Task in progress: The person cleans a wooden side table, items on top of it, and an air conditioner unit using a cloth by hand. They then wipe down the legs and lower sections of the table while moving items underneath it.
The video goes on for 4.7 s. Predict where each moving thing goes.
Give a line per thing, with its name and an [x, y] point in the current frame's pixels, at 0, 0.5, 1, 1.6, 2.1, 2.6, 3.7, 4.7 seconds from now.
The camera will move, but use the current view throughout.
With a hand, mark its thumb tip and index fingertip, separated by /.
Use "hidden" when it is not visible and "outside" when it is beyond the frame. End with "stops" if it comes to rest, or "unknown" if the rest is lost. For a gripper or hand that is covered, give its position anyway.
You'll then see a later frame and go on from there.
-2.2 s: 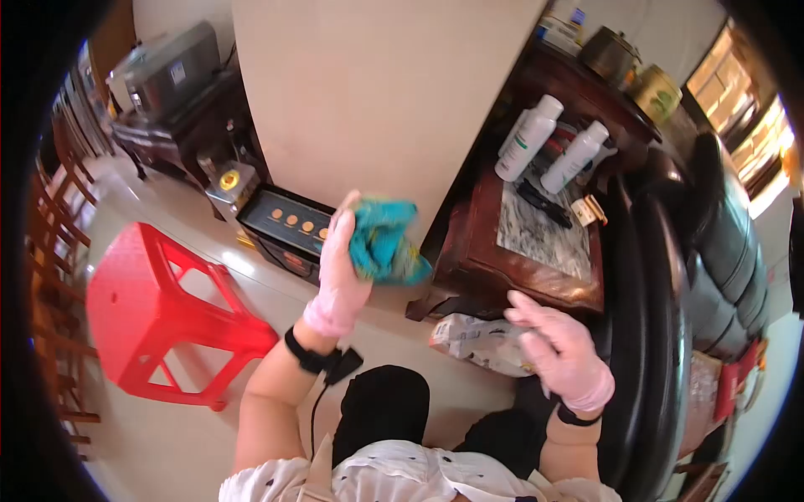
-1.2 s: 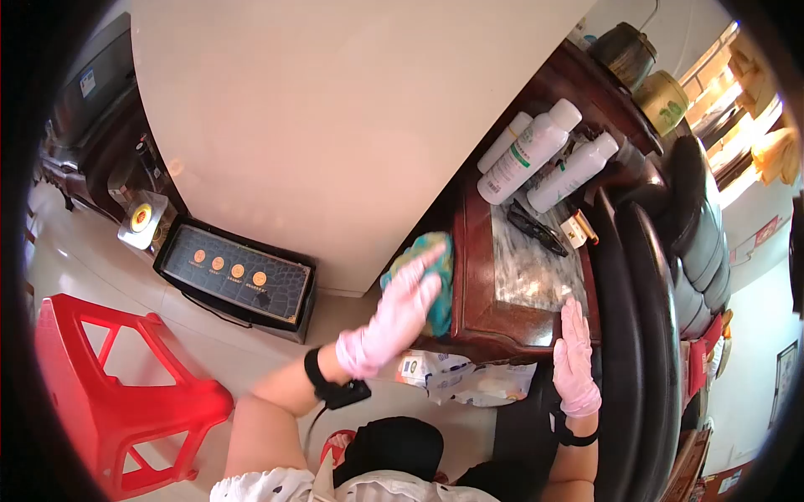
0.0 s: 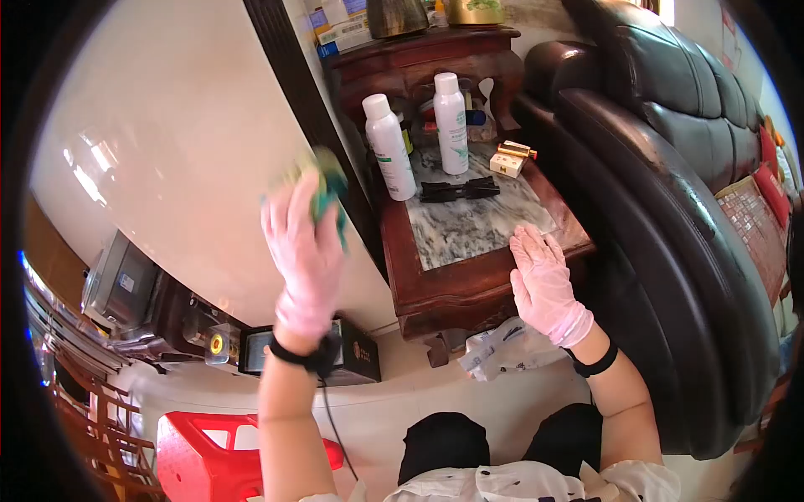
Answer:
teal and yellow cloth: [320, 195] [378, 189] [366, 225] [357, 207] [310, 114] [358, 193] [363, 213] [319, 161]
left hand: [337, 207]/[329, 179] [374, 191]/[379, 179] [378, 214]/[383, 205] [369, 234]/[371, 221] [324, 159]/[327, 143] [335, 196]/[340, 187] [371, 232]/[377, 208] [344, 186]/[344, 171]

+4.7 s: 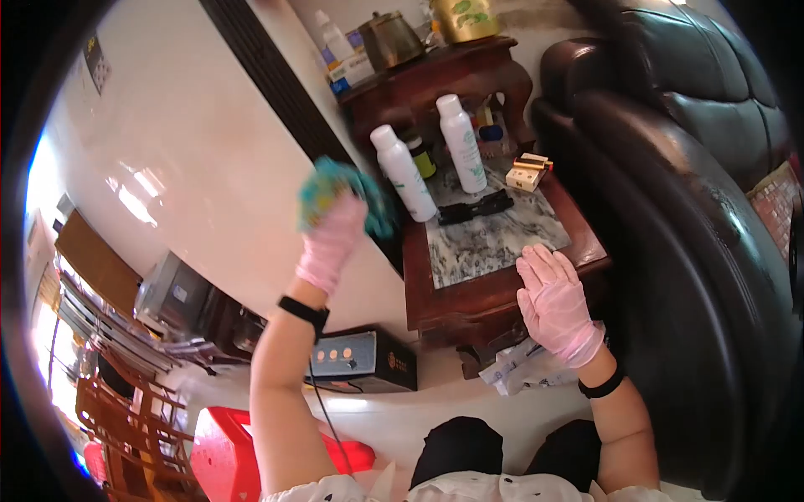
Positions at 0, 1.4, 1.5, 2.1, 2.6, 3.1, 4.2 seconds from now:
teal and yellow cloth: [339, 191] [384, 291] [393, 333] [418, 348] [432, 344] [462, 355] [445, 328]
left hand: [363, 212]/[363, 198] [397, 309]/[394, 309] [377, 316]/[382, 315] [422, 349]/[416, 331] [439, 349]/[427, 331] [475, 351]/[452, 338] [458, 327]/[452, 325]
right hand: [525, 289]/[526, 259] [520, 290]/[516, 262] [518, 289]/[514, 262] [511, 289]/[506, 260] stops

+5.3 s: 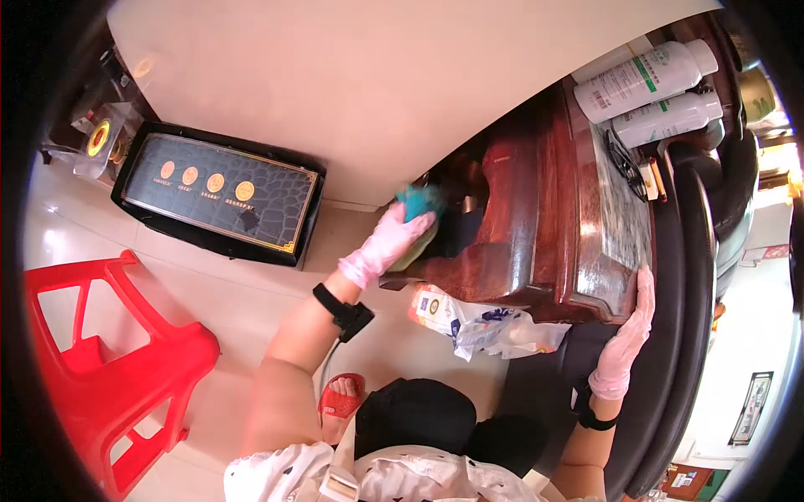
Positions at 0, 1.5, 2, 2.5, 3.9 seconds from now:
teal and yellow cloth: [421, 210] [707, 387] [453, 195] hidden [398, 219]
left hand: [433, 227]/[436, 213] [677, 434]/[631, 377] [456, 178]/[471, 177] [452, 161]/[442, 149] [415, 228]/[406, 218]

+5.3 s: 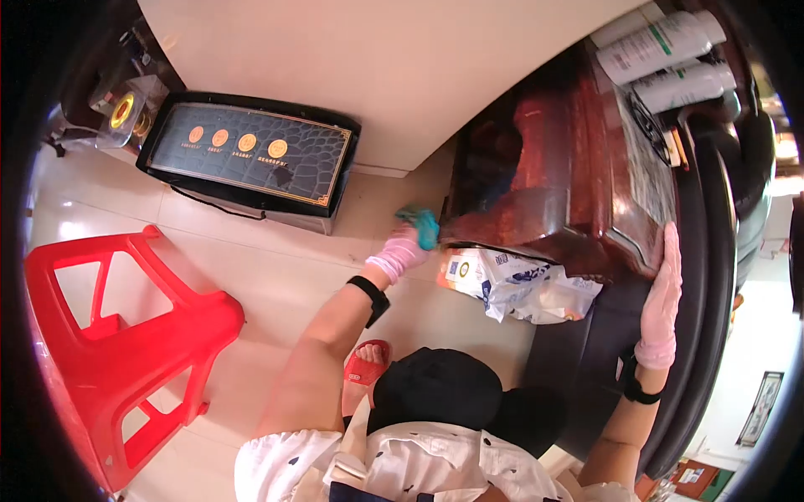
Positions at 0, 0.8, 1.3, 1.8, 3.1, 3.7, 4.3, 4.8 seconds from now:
teal and yellow cloth: [421, 226] [432, 231] [416, 231] [435, 252] [521, 387] [484, 267] [430, 271] [418, 286]
left hand: [436, 243]/[433, 224] [453, 241]/[447, 213] [430, 244]/[427, 226] [426, 262]/[439, 254] [584, 430]/[586, 395] [450, 311]/[445, 279] [407, 308]/[402, 286] [401, 312]/[394, 295]
right hand: [670, 259]/[668, 224] [671, 262]/[675, 229] [665, 265]/[675, 240] [664, 265]/[675, 244] [494, 340]/[481, 317] [503, 263]/[525, 248] [434, 255]/[464, 239] [426, 252]/[436, 229]

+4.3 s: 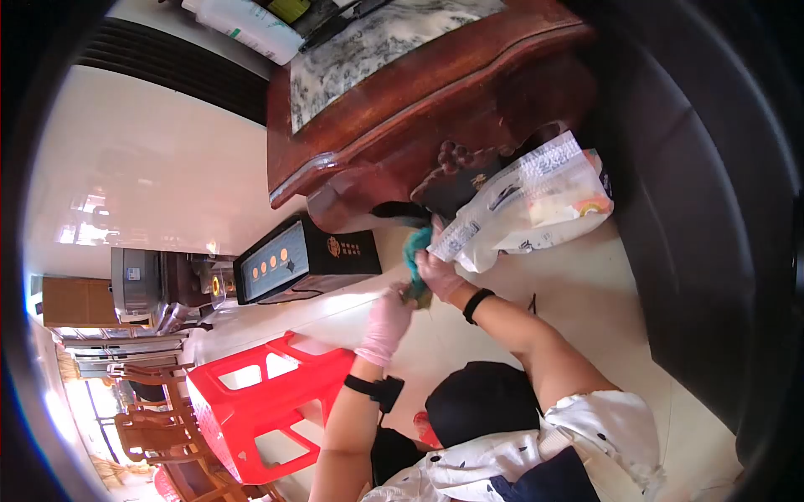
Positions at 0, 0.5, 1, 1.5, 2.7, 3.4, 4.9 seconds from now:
teal and yellow cloth: [417, 261] [433, 276] [404, 264] [577, 317] [481, 317] [543, 193] [511, 209]
white printed plastic bag: [528, 205] [528, 205] [528, 205] [528, 205] [349, 354] [312, 378] [312, 378]
black box with gold characters: [455, 188] [455, 188] [455, 188] [455, 188] [455, 188] [455, 188] [476, 230]
left hand: [414, 301]/[405, 285] [429, 305]/[422, 293] [398, 308]/[395, 295] [450, 271]/[430, 246] [305, 380]/[309, 368] [349, 347]/[333, 336] [494, 295]/[404, 204]
right hand: [415, 247]/[426, 218] [416, 247]/[418, 223] [407, 247]/[415, 215] [591, 291]/[563, 257] [462, 288]/[447, 268] [580, 164]/[554, 153] [513, 215]/[529, 177]

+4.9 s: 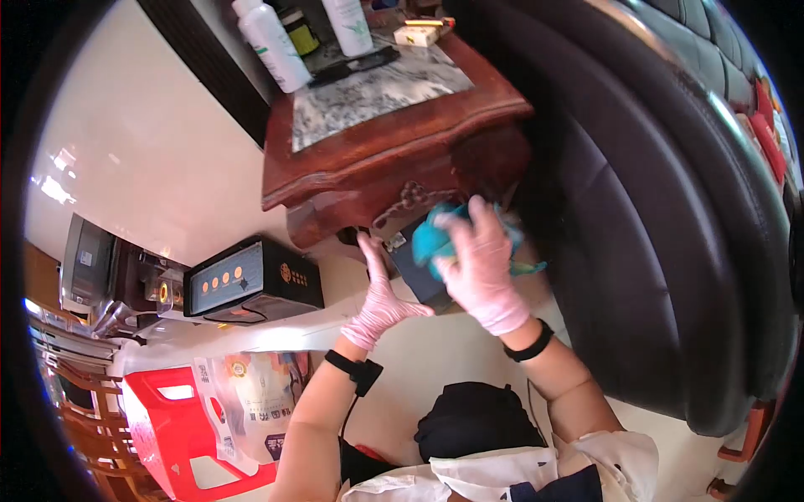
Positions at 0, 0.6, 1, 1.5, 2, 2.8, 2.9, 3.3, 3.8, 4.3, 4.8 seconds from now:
teal and yellow cloth: [455, 238] [461, 224] [447, 218] [505, 251] [476, 251] [380, 257] [408, 241] [380, 242] [444, 264] [456, 300] [456, 300]
black box with gold characters: [421, 264] [428, 270] [431, 268] [447, 270] [354, 314] [352, 301] [352, 304] [354, 302] [344, 306] stops
left hand: [436, 314]/[364, 233] [438, 299]/[385, 234] [439, 303]/[382, 236] [435, 315]/[382, 241] [332, 361]/[287, 290] [334, 360]/[317, 286] [332, 359]/[317, 287] [330, 356]/[319, 286] stops
right hand: [456, 243]/[471, 214] [416, 245]/[411, 229] [433, 228]/[435, 219] [511, 211]/[524, 203] [473, 240]/[487, 221] [381, 201]/[375, 191] [413, 190]/[408, 181] [376, 204]/[377, 190] [443, 261]/[444, 248] [407, 215]/[410, 202] [429, 298]/[435, 285]

